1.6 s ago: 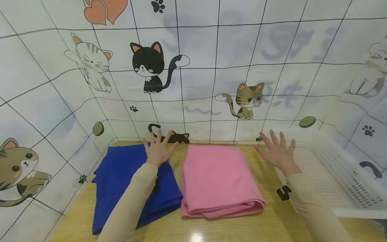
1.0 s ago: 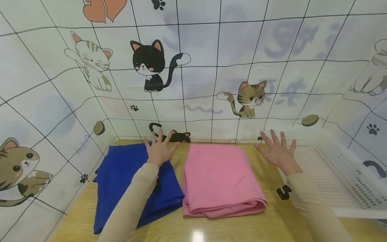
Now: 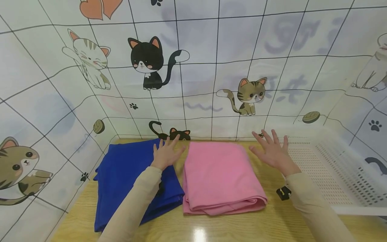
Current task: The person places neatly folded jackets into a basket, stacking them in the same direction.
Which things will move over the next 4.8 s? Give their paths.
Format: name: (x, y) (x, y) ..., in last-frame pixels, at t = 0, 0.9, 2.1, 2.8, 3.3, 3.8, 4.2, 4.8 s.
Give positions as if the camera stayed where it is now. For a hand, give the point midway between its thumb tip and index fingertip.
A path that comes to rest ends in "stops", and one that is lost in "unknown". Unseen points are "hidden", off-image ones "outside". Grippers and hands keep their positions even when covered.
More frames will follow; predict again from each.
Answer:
folded pink jacket: (222, 177) (222, 177) (222, 177) (221, 180) (221, 179) (222, 177) (225, 174) (230, 172)
left hand: (184, 141) (198, 156) (194, 163) (197, 164) (198, 163) (198, 160) (201, 157) (205, 154)
right hand: (254, 140) (245, 151) (243, 159) (244, 161) (245, 163) (244, 161) (249, 160) (256, 157)

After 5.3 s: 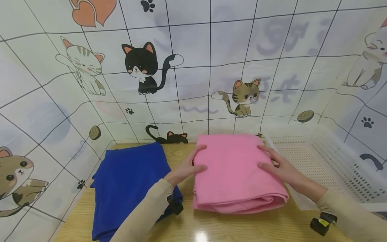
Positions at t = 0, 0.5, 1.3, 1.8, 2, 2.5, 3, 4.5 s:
folded pink jacket: (236, 172) (244, 167) (260, 159) (269, 156) (272, 155) (282, 152) (296, 151) (323, 156)
left hand: (209, 156) (215, 152) (228, 146) (237, 143) (239, 142) (250, 139) (261, 141) (289, 151)
right hand: (262, 154) (271, 148) (290, 142) (301, 141) (304, 140) (315, 137) (326, 135) (355, 138)

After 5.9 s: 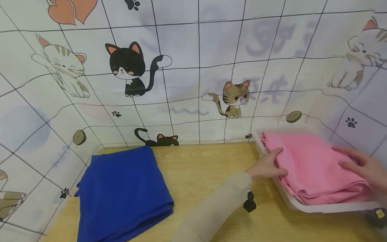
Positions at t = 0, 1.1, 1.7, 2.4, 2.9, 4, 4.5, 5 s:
left hand: (288, 160) (289, 162) (269, 158) (235, 171) (218, 174) (192, 181) (177, 178) (162, 175)
right hand: (338, 153) (315, 158) (311, 153) (305, 159) (286, 161) (256, 167) (244, 170) (231, 168)

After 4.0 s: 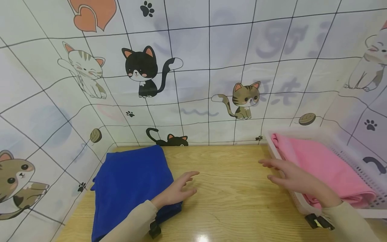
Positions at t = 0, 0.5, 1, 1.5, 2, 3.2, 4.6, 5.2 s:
folded blue jacket: (134, 190) (134, 190) (134, 190) (134, 190) (134, 190) (139, 192) (168, 192) (170, 191)
left hand: (201, 180) (186, 176) (171, 173) (153, 172) (131, 174) (110, 185) (140, 184) (142, 180)
right hand: (266, 169) (253, 171) (240, 169) (232, 167) (222, 166) (219, 172) (199, 171) (196, 174)

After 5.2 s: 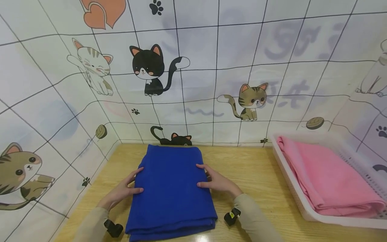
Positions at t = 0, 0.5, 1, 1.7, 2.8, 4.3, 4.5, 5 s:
folded blue jacket: (172, 190) (172, 190) (172, 192) (181, 191) (199, 184) (222, 177) (226, 175) (235, 176)
left hand: (145, 178) (145, 179) (146, 179) (154, 176) (171, 167) (192, 156) (196, 154) (204, 153)
right hand: (199, 174) (200, 174) (200, 175) (208, 173) (229, 166) (253, 157) (257, 157) (267, 157)

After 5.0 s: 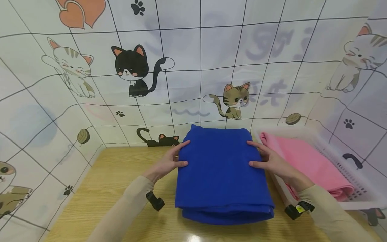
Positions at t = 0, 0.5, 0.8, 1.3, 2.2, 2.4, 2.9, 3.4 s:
folded blue jacket: (222, 172) (230, 169) (237, 168) (248, 165) (273, 163) (282, 161) (303, 156) (317, 149)
left hand: (192, 152) (199, 149) (205, 148) (215, 145) (238, 143) (245, 141) (263, 140) (277, 134)
right hand: (251, 152) (260, 149) (267, 147) (278, 147) (302, 143) (308, 140) (325, 133) (339, 125)

